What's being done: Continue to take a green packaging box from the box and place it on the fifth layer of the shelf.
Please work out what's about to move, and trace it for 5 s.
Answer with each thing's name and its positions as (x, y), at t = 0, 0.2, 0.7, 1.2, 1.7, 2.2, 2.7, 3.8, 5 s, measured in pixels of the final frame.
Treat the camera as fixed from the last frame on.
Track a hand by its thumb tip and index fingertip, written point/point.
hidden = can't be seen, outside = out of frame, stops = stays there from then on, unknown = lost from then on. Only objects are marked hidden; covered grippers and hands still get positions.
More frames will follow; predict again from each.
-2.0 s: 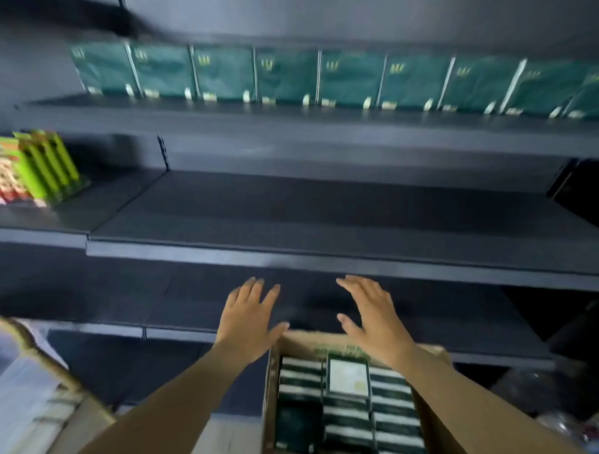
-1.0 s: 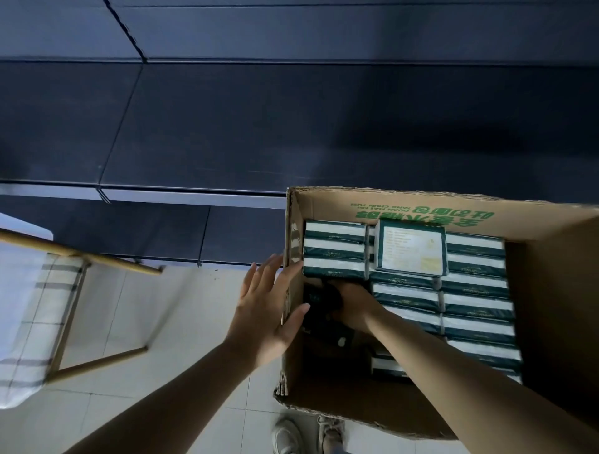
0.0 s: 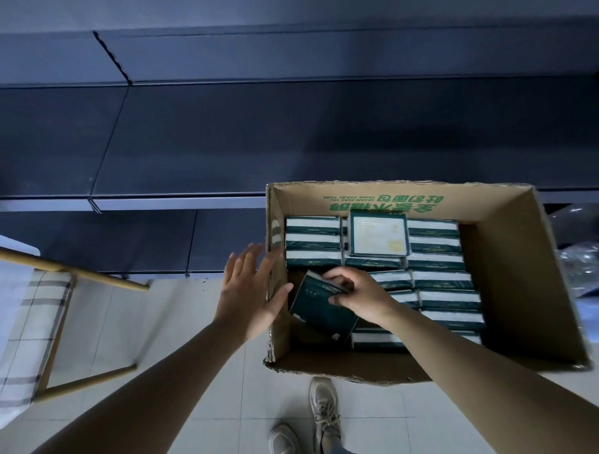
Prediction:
green tissue pack: (323, 305) (343, 293) hidden hidden hidden hidden hidden hidden hidden
left hand: (293, 281)/(277, 246) (303, 283)/(278, 228) unknown
right hand: (329, 299)/(323, 278) (353, 286)/(347, 260) unknown

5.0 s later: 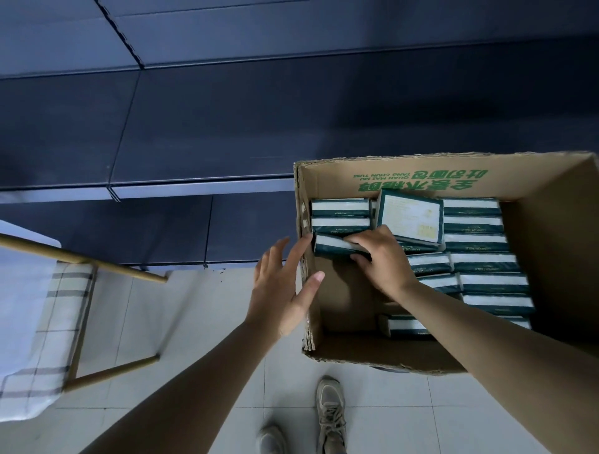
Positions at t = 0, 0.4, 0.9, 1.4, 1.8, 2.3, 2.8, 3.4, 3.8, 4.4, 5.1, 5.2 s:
green tissue pack: (339, 247) (354, 239) hidden hidden hidden hidden hidden hidden hidden hidden hidden hidden
green tissue pack: (434, 286) (434, 286) (434, 286) (434, 286) (434, 286) (434, 286) (434, 286) (434, 286) (434, 286) (418, 286) (450, 253) (472, 229)
left hand: (321, 270)/(308, 232) (307, 275)/(283, 219) unknown
right hand: (355, 259)/(347, 238) (371, 235)/(361, 220) unknown

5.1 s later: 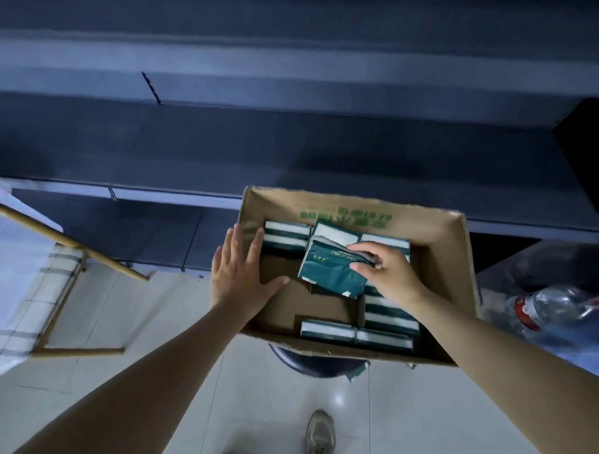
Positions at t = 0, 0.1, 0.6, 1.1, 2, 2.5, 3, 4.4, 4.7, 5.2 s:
green tissue pack: (334, 269) (335, 249) outside hidden outside outside stops
green tissue pack: (334, 284) (334, 284) (334, 284) (334, 284) (334, 284) (334, 284) (334, 284) (326, 286) (323, 275) (300, 20)
left hand: (288, 270)/(257, 223) (294, 249)/(262, 193) unknown
right hand: (350, 265)/(344, 249) (351, 239)/(344, 223) unknown

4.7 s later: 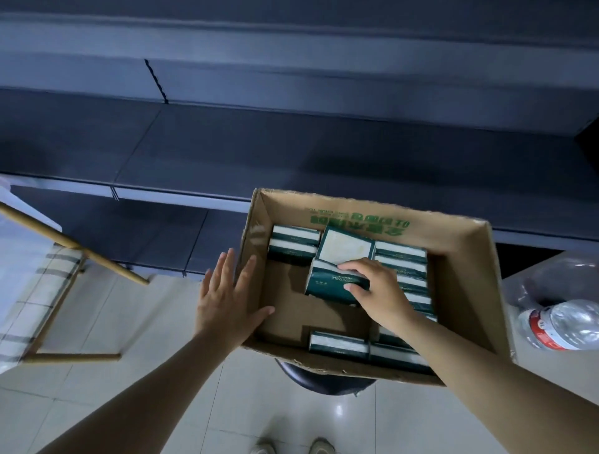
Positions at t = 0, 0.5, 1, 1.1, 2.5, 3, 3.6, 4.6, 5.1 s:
green tissue pack: (336, 284) outside hidden hidden outside outside stops
green tissue pack: (339, 344) (339, 344) (339, 344) (339, 344) (339, 344) (339, 344) (339, 344) (332, 345) (331, 334)
left hand: (279, 298)/(251, 250) (263, 9)/outside unknown
right hand: (344, 282)/(336, 265) outside unknown

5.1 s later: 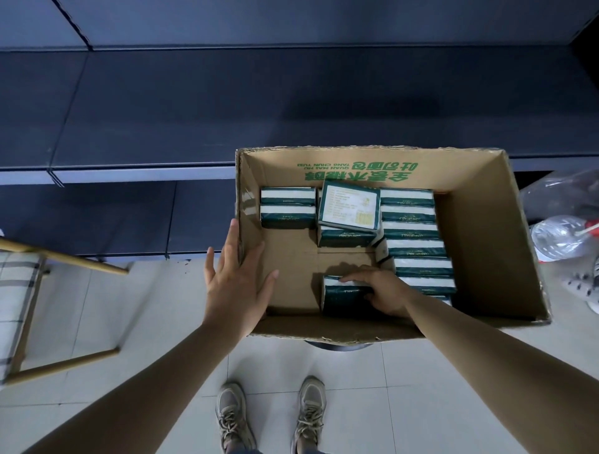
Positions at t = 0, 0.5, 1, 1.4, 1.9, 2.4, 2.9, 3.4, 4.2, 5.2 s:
green tissue pack: (347, 295) (357, 258) outside hidden hidden hidden hidden hidden hidden hidden
left hand: (275, 268)/(262, 247) (292, 261)/(259, 200) outside unknown
right hand: (366, 293)/(339, 277) (375, 258)/(357, 231) outside unknown

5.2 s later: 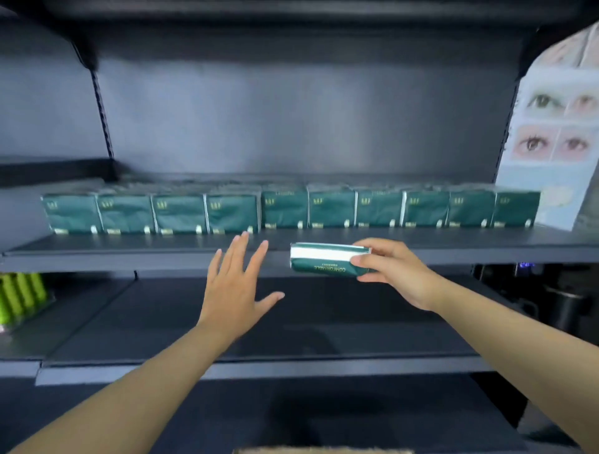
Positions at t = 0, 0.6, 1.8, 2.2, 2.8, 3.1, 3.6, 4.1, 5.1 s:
green tissue pack: (329, 259) (291, 216) (285, 216) stops
green tissue pack: outside outside outside outside outside outside outside outside (365, 213)
left hand: (279, 298)/(260, 245) (266, 223)/(251, 182) (274, 240)/(261, 207) outside/(319, 440) outside outside outside outside (302, 237)/(281, 200)
right hand: (349, 261)/(346, 250) (307, 188)/(309, 211) (331, 253)/(340, 235) (401, 431)/(402, 409) outside outside outside outside (367, 202)/(362, 194)

